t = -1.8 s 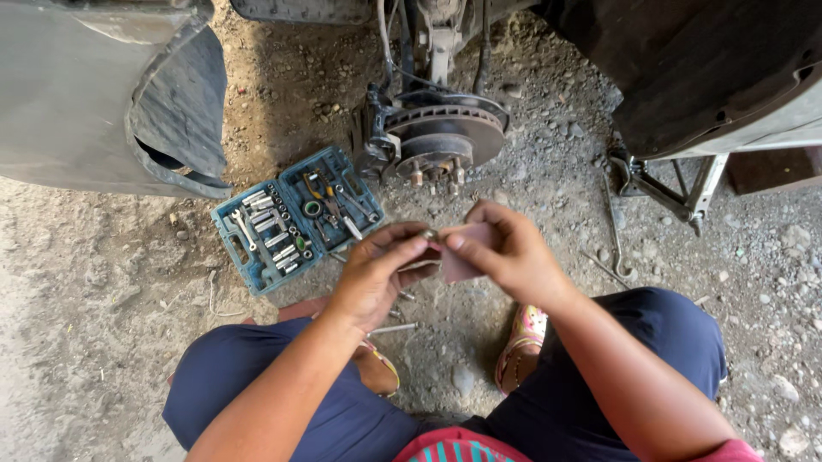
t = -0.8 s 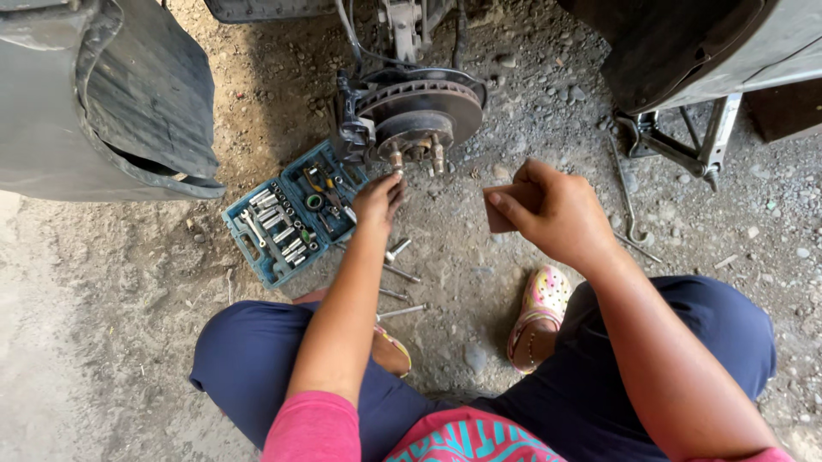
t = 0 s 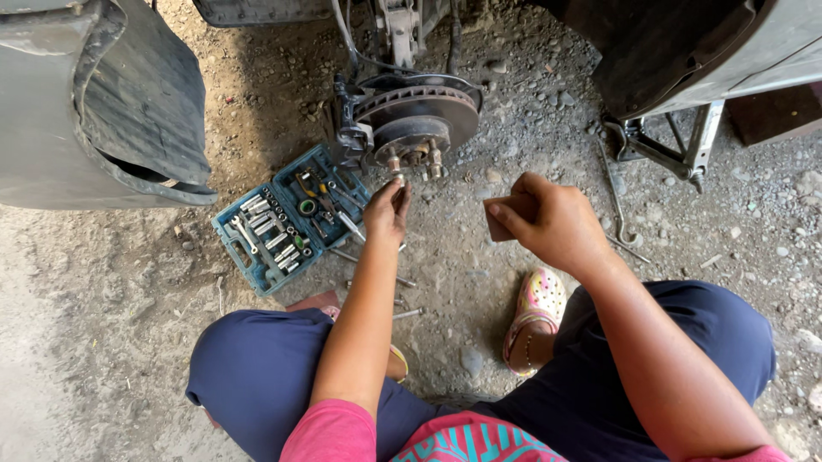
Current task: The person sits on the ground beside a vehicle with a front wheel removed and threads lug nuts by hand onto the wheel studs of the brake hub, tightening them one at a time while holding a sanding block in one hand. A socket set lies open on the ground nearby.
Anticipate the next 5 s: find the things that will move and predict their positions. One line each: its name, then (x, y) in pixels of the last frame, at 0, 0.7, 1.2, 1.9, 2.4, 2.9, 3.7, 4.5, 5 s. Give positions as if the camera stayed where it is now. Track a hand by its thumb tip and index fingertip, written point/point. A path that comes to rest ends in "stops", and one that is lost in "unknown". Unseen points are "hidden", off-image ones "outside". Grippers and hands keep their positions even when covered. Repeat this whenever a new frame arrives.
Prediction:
small reddish-brown sandpaper piece: (506, 217) (503, 218) (500, 220) (496, 223) (492, 220) stops
right hand: (493, 211)/(517, 197) (488, 212)/(512, 200) (488, 214)/(509, 199) (485, 217)/(506, 202) (479, 214)/(502, 199) stops

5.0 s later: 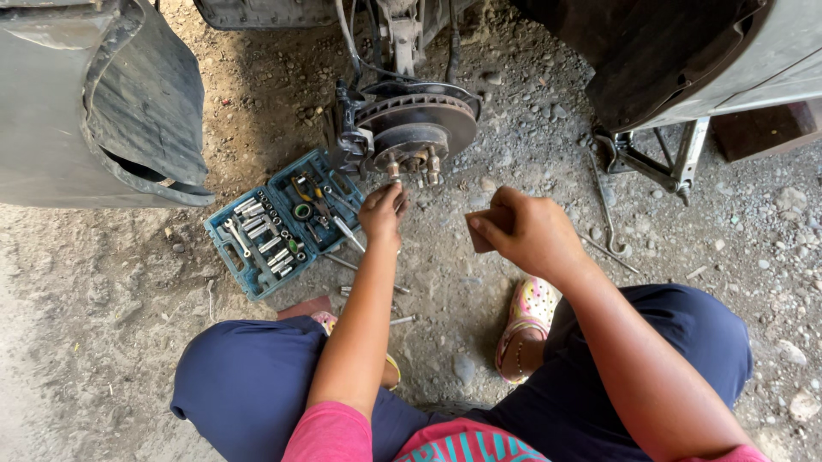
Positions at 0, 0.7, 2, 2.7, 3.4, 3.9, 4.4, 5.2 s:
small reddish-brown sandpaper piece: (485, 230) (481, 229) (477, 229) (475, 227) (408, 273) stops
silver lug nut: (396, 182) (396, 183) (394, 181) (396, 182) (402, 181) (408, 181) (421, 181) (422, 178)
left hand: (398, 182)/(394, 182) (395, 181)/(405, 183) (403, 184)/(387, 177) (402, 183)/(393, 180) (384, 177)/(384, 182) (370, 214)/(374, 221) (399, 218)/(403, 221) (403, 221)/(410, 226)
right hand: (473, 224)/(495, 212) (469, 222)/(492, 211) (466, 223)/(488, 209) (461, 220)/(484, 208) (411, 195)/(404, 194) (410, 160)/(400, 174) (416, 164)/(392, 179) (422, 162)/(397, 172)

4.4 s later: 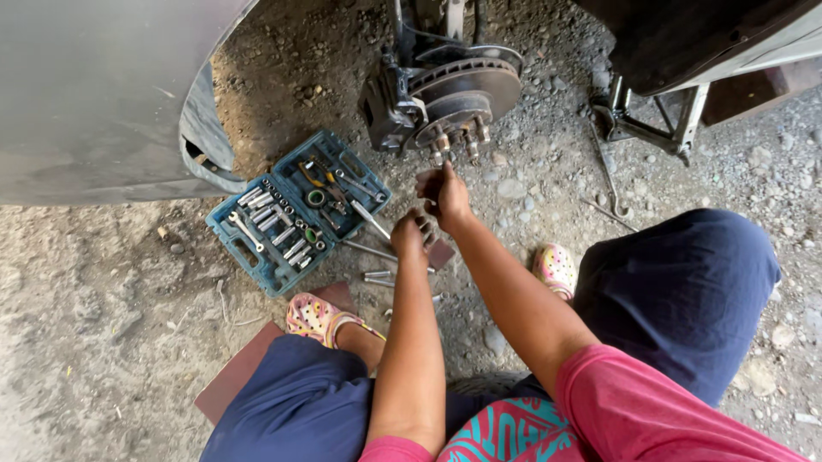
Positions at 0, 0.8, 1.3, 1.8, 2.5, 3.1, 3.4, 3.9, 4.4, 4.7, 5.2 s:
right hand: (442, 139)/(416, 158) (444, 138)/(420, 150) (441, 135)/(425, 148) (441, 137)/(423, 148) (435, 136)/(428, 144) (424, 141)/(430, 152) (441, 134)/(417, 151) (435, 136)/(426, 145) (444, 140)/(419, 145) (430, 138)/(418, 146) (439, 129)/(427, 144)

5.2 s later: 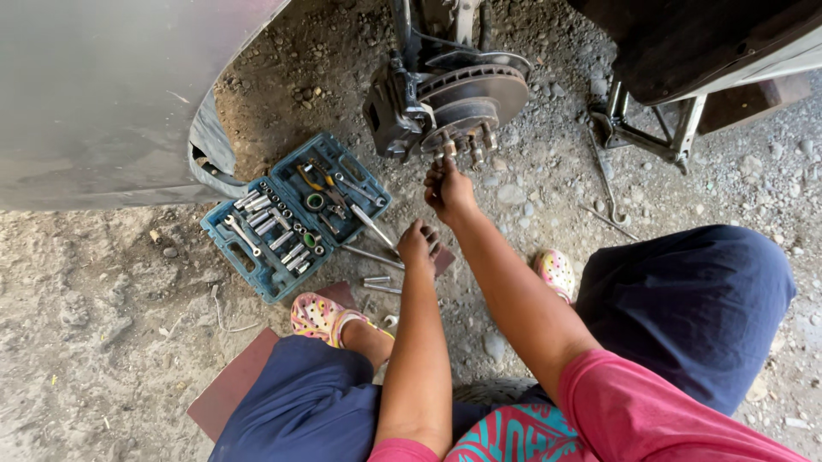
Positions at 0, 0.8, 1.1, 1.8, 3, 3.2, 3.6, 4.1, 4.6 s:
silver lug nut: (450, 157) (449, 160) (450, 158) (451, 156) (451, 166) (449, 159) (448, 158) (442, 170) (436, 182)
left hand: (417, 211)/(424, 216) (418, 210)/(424, 215) (419, 212)/(425, 216) (419, 209)/(425, 217) (418, 208)/(423, 213) (417, 212)/(424, 216) (416, 208)/(423, 215) (417, 207)/(426, 211) (399, 188)/(409, 192)
right hand: (441, 134)/(430, 149) (433, 139)/(420, 147) (440, 140)/(435, 156) (442, 130)/(426, 151) (425, 145)/(445, 153) (445, 134)/(422, 151) (434, 140)/(418, 152) (449, 147)/(425, 157) (437, 147)/(422, 156)

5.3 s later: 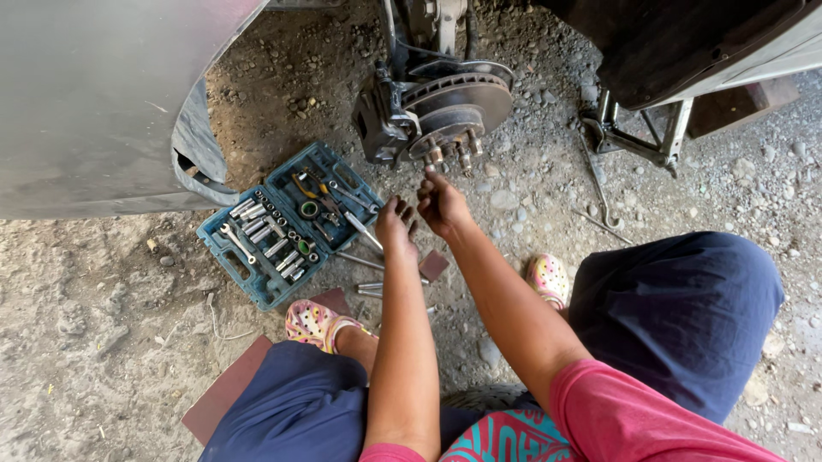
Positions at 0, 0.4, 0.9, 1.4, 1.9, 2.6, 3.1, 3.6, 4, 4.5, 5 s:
silver lug nut: (430, 171) (442, 174) (455, 178) (454, 182) (455, 181) hidden hidden hidden hidden hidden (452, 168)
left hand: (391, 191)/(397, 189) (394, 191)/(400, 189) (409, 204)/(414, 199) (418, 195)/(423, 188) (427, 186)/(431, 179) (418, 187)/(423, 180) (415, 185)/(420, 179) (412, 182)/(418, 176) (410, 178)/(419, 172) stops
right hand: (426, 150)/(424, 164) (417, 163)/(436, 170) (435, 179)/(445, 180) (437, 181)/(449, 179) (443, 186)/(455, 177) (463, 174)/(449, 190) (461, 171)/(439, 184) (459, 163)/(439, 176) (458, 166)/(435, 178) (454, 165)/(435, 178) (451, 167)/(442, 174)

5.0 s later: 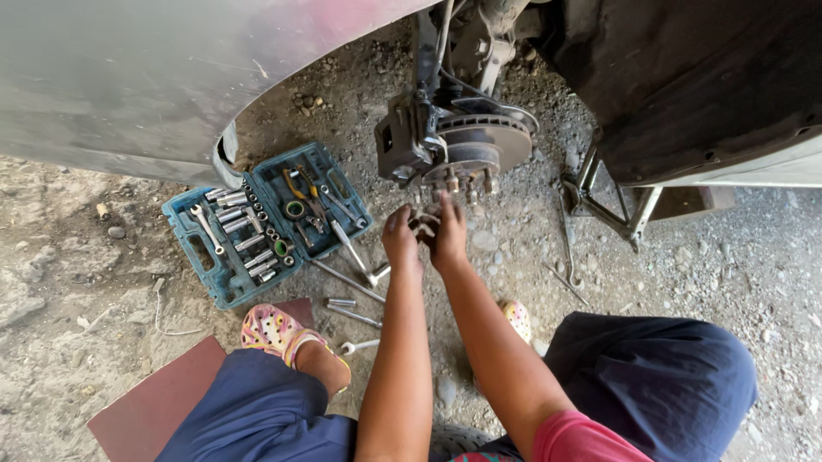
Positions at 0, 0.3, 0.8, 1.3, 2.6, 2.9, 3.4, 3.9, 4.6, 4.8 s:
right hand: (444, 195)/(433, 200) (450, 193)/(438, 202) (442, 187)/(430, 191) (439, 184)/(426, 188) (436, 180)/(419, 196) (444, 185)/(427, 192) (441, 187)/(427, 193) (438, 189)/(427, 194) (438, 184)/(421, 198) (437, 180)/(415, 192)

